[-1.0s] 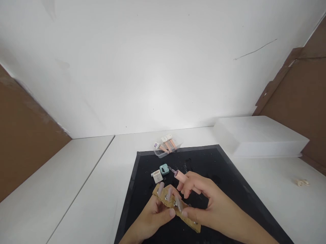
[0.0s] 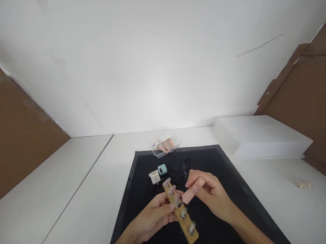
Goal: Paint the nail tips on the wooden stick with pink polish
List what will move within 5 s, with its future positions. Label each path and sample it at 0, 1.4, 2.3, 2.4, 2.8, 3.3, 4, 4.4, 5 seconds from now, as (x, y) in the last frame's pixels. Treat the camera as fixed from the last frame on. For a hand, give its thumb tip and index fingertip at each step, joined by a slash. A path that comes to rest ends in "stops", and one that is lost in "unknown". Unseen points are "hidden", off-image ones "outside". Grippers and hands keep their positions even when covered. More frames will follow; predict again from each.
pink polish brush cap: (193, 191) (193, 184) (193, 173) (193, 173) (194, 172) (193, 172) (178, 184) (176, 187) (171, 188)
left hand: (176, 203)/(182, 197) (177, 206)/(183, 198) (179, 209)/(180, 207) (178, 209)/(179, 205) (155, 184)/(161, 178) (152, 181)/(156, 174) (153, 176)/(154, 168) (154, 177)/(154, 169) (155, 181)/(155, 172)
right hand: (191, 184)/(187, 190) (193, 174)/(190, 183) (194, 161)/(192, 171) (193, 161)/(192, 171) (193, 160)/(192, 170) (192, 162)/(191, 171) (181, 188)/(172, 180) (179, 192)/(169, 182) (175, 195)/(166, 188)

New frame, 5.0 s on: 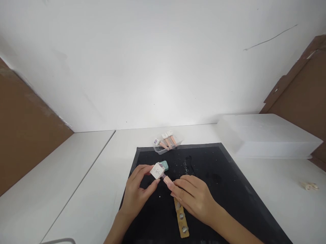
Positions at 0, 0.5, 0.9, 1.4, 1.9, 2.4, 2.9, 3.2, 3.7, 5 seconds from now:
pink polish brush cap: (171, 184) (180, 176) (183, 173) (178, 181) (171, 184) (170, 185) (170, 184) (176, 183) (183, 175) (170, 183)
white square polish bottle: (157, 171) (154, 167) (155, 167) (156, 168) (157, 171) (159, 174) (157, 172) (157, 172) (152, 165) (158, 171)
left hand: (155, 177)/(155, 168) (152, 174)/(151, 165) (154, 171)/(155, 163) (154, 171)/(154, 166) (155, 176)/(155, 167) (155, 180)/(155, 169) (154, 178)/(153, 169) (154, 178)/(153, 168) (152, 168)/(151, 161) (157, 175)/(157, 168)
right hand: (175, 192)/(166, 184) (181, 176)/(175, 174) (188, 167)/(179, 171) (181, 186)/(172, 178) (177, 189)/(168, 185) (175, 195)/(166, 184) (175, 194)/(166, 185) (179, 187)/(170, 180) (190, 171)/(179, 172) (176, 189)/(168, 185)

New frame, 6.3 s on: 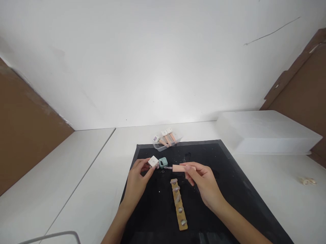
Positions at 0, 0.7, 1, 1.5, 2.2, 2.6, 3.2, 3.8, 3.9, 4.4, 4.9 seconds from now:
wooden stick with nail tips: (179, 204) (179, 204) (179, 204) (179, 204) (181, 197) (170, 177) (163, 175) (163, 193) (163, 193) (166, 191) (169, 191)
pink polish brush cap: (181, 168) (182, 168) (182, 167) (186, 161) (190, 156) (182, 160) (178, 167) (190, 170) (190, 171) (192, 172) (190, 171)
white square polish bottle: (154, 162) (154, 167) (154, 170) (153, 167) stops
left hand: (153, 166)/(153, 159) (153, 171)/(155, 166) (153, 174)/(156, 169) (163, 194)/(173, 174) (173, 201)/(175, 185) (164, 183)/(161, 172) (162, 178)/(161, 169) (162, 182)/(169, 175) (162, 182)/(169, 174) (165, 181)/(171, 172) (168, 182)/(175, 175)
right hand: (184, 165)/(179, 167) (186, 164)/(179, 167) (185, 163)/(179, 166) (190, 157)/(183, 159) (194, 152)/(188, 154) (186, 155)/(181, 158) (182, 162)/(177, 163) (189, 166)/(188, 168) (190, 169)/(188, 170) (193, 164)/(192, 173) (187, 167)/(187, 172)

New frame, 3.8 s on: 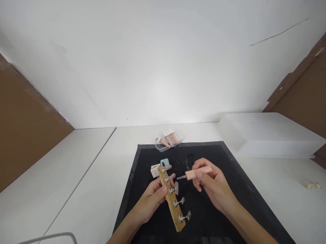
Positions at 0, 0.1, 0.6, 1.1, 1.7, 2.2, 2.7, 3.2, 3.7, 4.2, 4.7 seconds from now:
wooden stick with nail tips: (171, 198) (171, 198) (173, 195) (176, 196) (177, 198) (176, 198) (178, 199) (178, 200) (178, 200) (178, 200) (177, 197)
pink polish brush cap: (197, 173) (197, 174) (199, 175) (196, 173) (193, 176) (194, 179) (194, 179) (193, 177) (193, 175) stops
left hand: (167, 185)/(173, 178) (167, 185)/(173, 176) (170, 184)/(175, 174) (173, 185)/(179, 177) (174, 186)/(177, 171) (173, 187)/(177, 171) (173, 187)/(177, 172) (174, 189)/(180, 177) (175, 189)/(181, 178) (176, 189)/(182, 181) (173, 186)/(178, 177)
right hand: (196, 169)/(195, 170) (197, 172)/(195, 173) (200, 167)/(199, 176) (193, 169)/(193, 174) (190, 174)/(192, 184) (192, 177)/(194, 188) (192, 176)/(194, 188) (191, 175)/(194, 186) (191, 173)/(194, 183) (190, 173)/(193, 182) (193, 170)/(189, 173)

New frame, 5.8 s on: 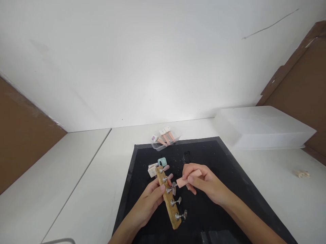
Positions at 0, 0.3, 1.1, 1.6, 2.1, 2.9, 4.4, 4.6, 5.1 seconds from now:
pink polish brush cap: (188, 179) (189, 179) (190, 176) (190, 177) (193, 171) (190, 180) (193, 169) (194, 167) (184, 175)
left hand: (165, 183)/(170, 171) (164, 183)/(170, 173) (168, 188)/(174, 179) (173, 194)/(177, 190) (172, 193)/(176, 189) (173, 192)/(177, 189) (173, 193)/(177, 190) (169, 187)/(175, 183) (168, 183)/(172, 181)
right hand: (187, 177)/(184, 182) (186, 178)/(183, 182) (186, 166)/(189, 178) (183, 166)/(194, 180) (190, 159)/(190, 173) (184, 181)/(191, 190) (187, 165)/(190, 176) (191, 166)/(187, 171) (178, 189)/(174, 176)

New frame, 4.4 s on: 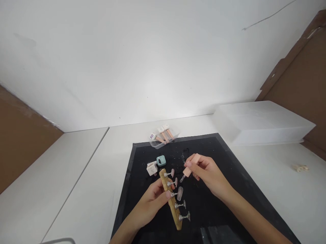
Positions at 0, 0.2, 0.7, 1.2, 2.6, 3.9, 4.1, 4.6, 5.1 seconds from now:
wooden stick with nail tips: (171, 199) (170, 193) (169, 188) (169, 188) (168, 189) (173, 200) stops
pink polish brush cap: (191, 166) (193, 164) (183, 172) (183, 174) (191, 166) (190, 175) (188, 170) stops
left hand: (171, 191)/(175, 188) (167, 185)/(173, 181) (166, 181)/(170, 179) (165, 182)/(170, 176) (163, 185)/(168, 179) (172, 195)/(176, 190) stops
right hand: (186, 162)/(189, 173) (189, 163)/(185, 168) (177, 187)/(172, 173) (178, 184)/(173, 174) (186, 172)/(181, 164) (186, 175)/(189, 186) (184, 171)/(187, 181) (185, 168)/(186, 179) (184, 167)/(183, 175)

